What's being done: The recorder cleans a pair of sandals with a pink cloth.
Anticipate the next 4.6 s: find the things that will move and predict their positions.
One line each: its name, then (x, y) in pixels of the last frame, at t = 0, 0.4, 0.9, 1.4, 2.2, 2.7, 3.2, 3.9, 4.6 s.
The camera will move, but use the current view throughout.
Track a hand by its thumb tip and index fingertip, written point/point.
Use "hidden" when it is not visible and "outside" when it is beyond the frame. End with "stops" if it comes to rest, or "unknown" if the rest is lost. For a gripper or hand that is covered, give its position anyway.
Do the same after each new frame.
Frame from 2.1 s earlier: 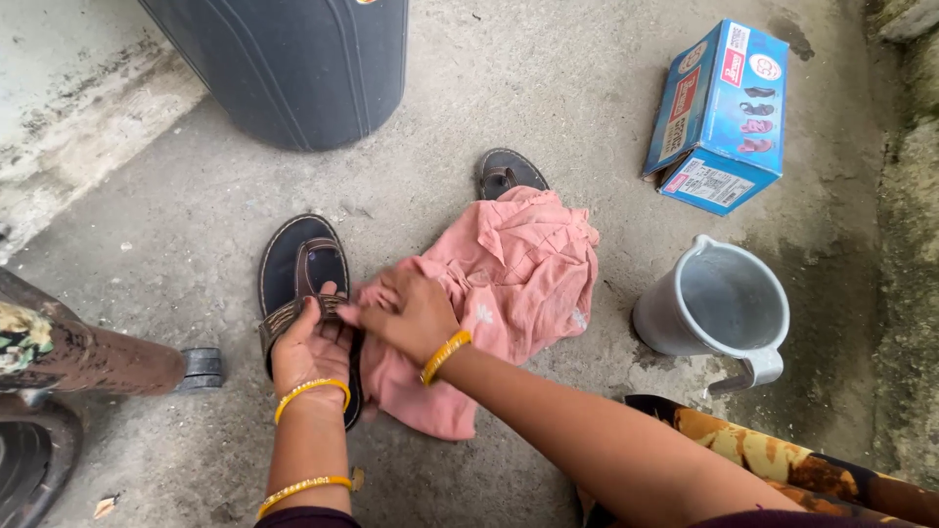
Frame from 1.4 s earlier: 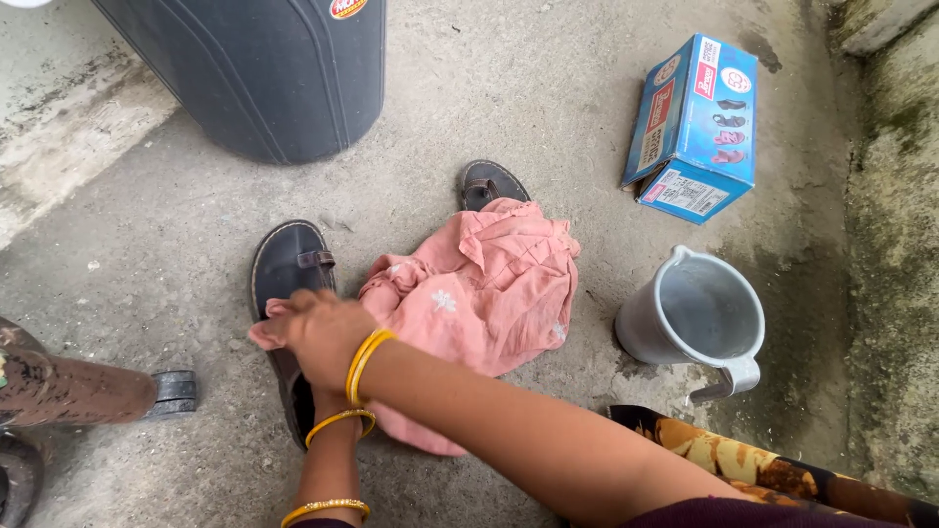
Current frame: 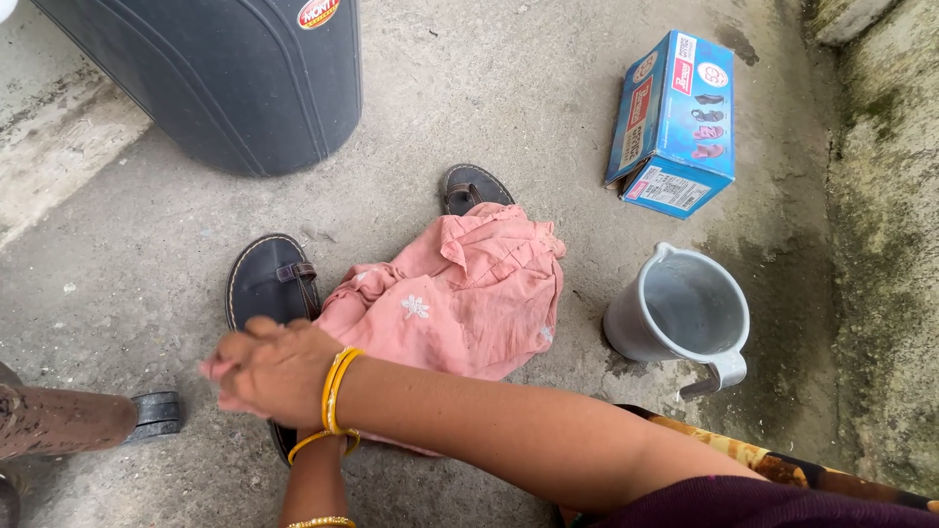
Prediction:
pink cloth: (448, 301) (453, 302) (483, 316) (478, 318) (451, 376) (513, 366) (544, 339) (551, 330) (547, 317)
black sandal with brown straps: (279, 345) (285, 340) (286, 354) (280, 357) (235, 403) (210, 402) stops
black sandal with brown straps: (475, 191) (475, 191) (475, 191) (475, 191) (475, 191) (475, 191) (475, 191) (496, 200) (443, 183)
left hand: (319, 410)/(317, 398) (339, 361)/(336, 349) (332, 361)/(330, 346) (314, 359)/(312, 343) (250, 400)/(213, 419) (374, 300)/(371, 286) (540, 232)/(523, 207) (517, 216)/(497, 207) (457, 190)/(421, 190)
right hand: (249, 418)/(261, 405) (286, 434)/(276, 428) (342, 363)/(317, 332) (345, 374)/(350, 331) (330, 392)/(317, 368) (441, 336)/(419, 310) (534, 283)/(531, 256) (557, 283)/(558, 248) (552, 287)/(547, 256)

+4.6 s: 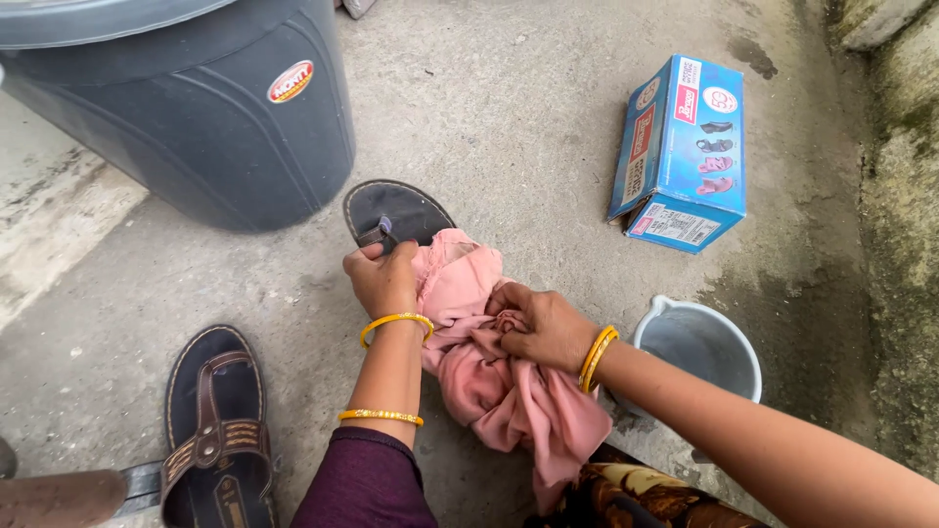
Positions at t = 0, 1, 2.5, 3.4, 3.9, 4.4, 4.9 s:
pink cloth: (499, 367) (456, 390) (440, 397) (442, 350) (432, 361) (429, 357) (436, 352)
black sandal with brown straps: (406, 235) (350, 340) (305, 454) (307, 437) (298, 446) (287, 451) (292, 446)
left hand: (410, 244)/(379, 247) (314, 323)/(312, 324) (272, 426)/(261, 461) (275, 413)/(284, 401) (276, 416)/(282, 400) (271, 421)/(265, 396) (271, 419)/(270, 399)
right hand: (499, 337)/(497, 303) (420, 299)/(422, 256) (348, 381)/(307, 373) (330, 426)/(316, 404) (320, 432)/(295, 402) (304, 429)/(296, 405) (330, 438)/(309, 410)

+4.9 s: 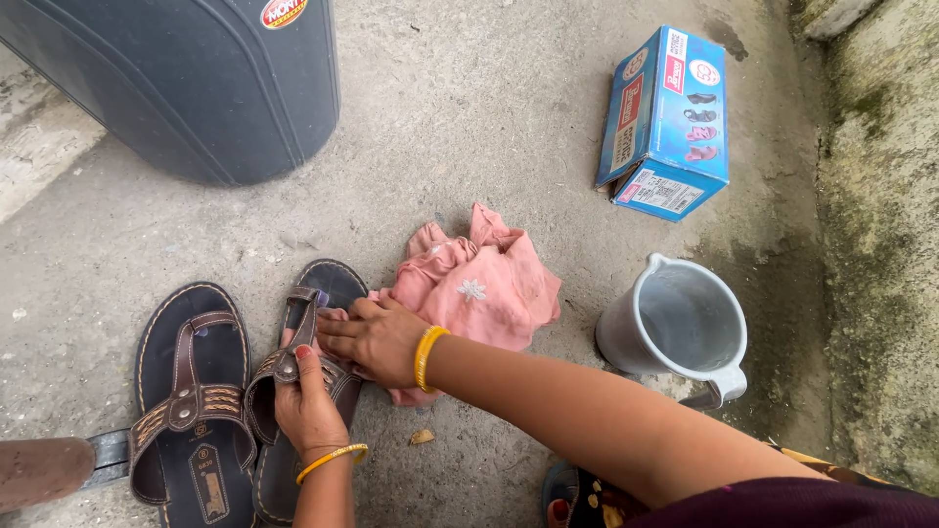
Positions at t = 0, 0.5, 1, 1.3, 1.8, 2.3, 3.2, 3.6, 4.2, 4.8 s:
pink cloth: (467, 289) (472, 285) (465, 293) (462, 293) (462, 292) (460, 291) (448, 292) (477, 307) stops
left hand: (303, 346)/(293, 331) (330, 359)/(291, 328) stops
right hand: (359, 371)/(333, 344) (348, 328)/(328, 277) (342, 324)/(327, 277) (344, 316)/(309, 283) (331, 311)/(306, 296) (339, 303)/(294, 285) (336, 303)/(295, 285) (361, 336)/(336, 310) (354, 348)/(329, 324) (343, 344)/(325, 331)

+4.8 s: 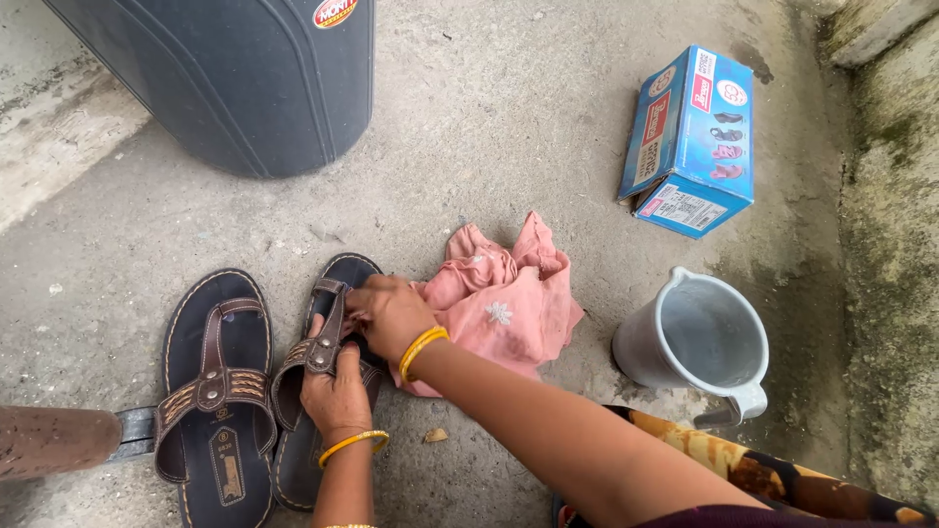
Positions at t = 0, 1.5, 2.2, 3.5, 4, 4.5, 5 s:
pink cloth: (491, 305) (469, 300) (465, 297) (480, 308) (486, 302) (489, 307) (477, 310)
left hand: (349, 348)/(319, 316) (347, 349)/(322, 326) (348, 347)/(326, 325) (329, 349)/(324, 343) (328, 352)/(325, 348) (328, 344)/(331, 346) (329, 344)/(324, 328)
right hand: (360, 333)/(344, 319) (308, 324)/(293, 307) (320, 326)/(312, 304) (353, 346)/(327, 321) (372, 355)/(337, 346) (379, 360)/(344, 346) (349, 320)/(317, 291)

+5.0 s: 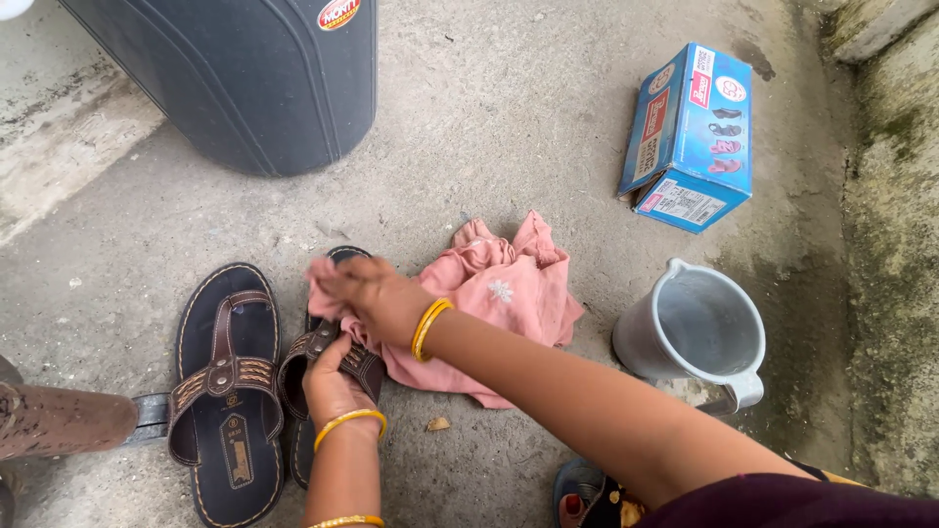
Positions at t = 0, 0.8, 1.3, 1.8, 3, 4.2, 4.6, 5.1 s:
pink cloth: (481, 301) (483, 302) (484, 303) (494, 369) (515, 324) (507, 345) (531, 330) (494, 351)
black sandal with brown straps: (332, 364) (339, 365) (337, 364) (331, 292) (349, 163) (292, 122) (306, 94) (286, 126)
left hand: (337, 334)/(333, 320) (300, 328)/(319, 316) (282, 325)/(331, 312) (232, 265)/(307, 213) (212, 139)/(312, 68) (135, 124)/(246, 4) (305, 57)/(302, 23) (199, 131)/(262, 87)
right hand: (356, 311)/(325, 283) (345, 365)/(320, 341) (345, 365)/(320, 329) (342, 323)/(292, 281) (392, 142)/(356, 83) (420, 219)/(415, 72) (420, 169)/(403, 35) (369, 218)/(324, 128)

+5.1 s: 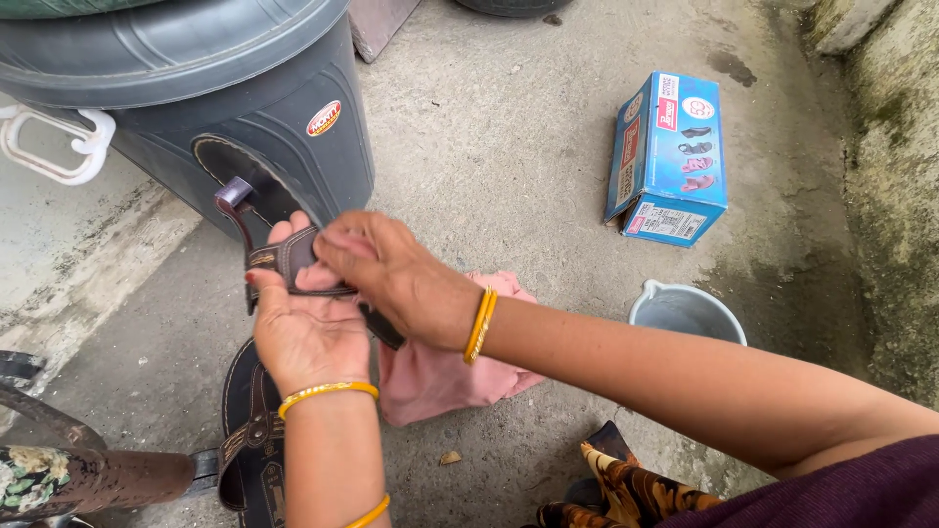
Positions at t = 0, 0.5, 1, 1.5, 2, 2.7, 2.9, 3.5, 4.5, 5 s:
pink cloth: (448, 370) (455, 368) (479, 364) (480, 310) (477, 363) (468, 290) (458, 353) (461, 362) (449, 351) (456, 352)
black sandal with brown straps: (293, 246) (329, 253) (351, 263) (343, 276) (360, 271) (332, 264) (355, 261) (346, 274) (307, 283) (321, 265)
left hand: (242, 266)/(275, 227) (276, 268)/(312, 232) (293, 265)/(336, 229) (254, 284)/(348, 229) (261, 276)/(365, 229) (241, 283)/(316, 219) (252, 283)/(335, 219) (245, 297)/(350, 221) (380, 255)/(372, 230) (397, 264)/(395, 236)
right hand: (348, 297)/(306, 254) (362, 281)/(327, 250) (358, 260)/(337, 238) (340, 297)/(310, 270) (372, 281)/(346, 231) (346, 302)/(307, 283) (363, 270)/(323, 254) (345, 286)/(317, 265) (340, 285)/(306, 263) (372, 252)/(332, 221)

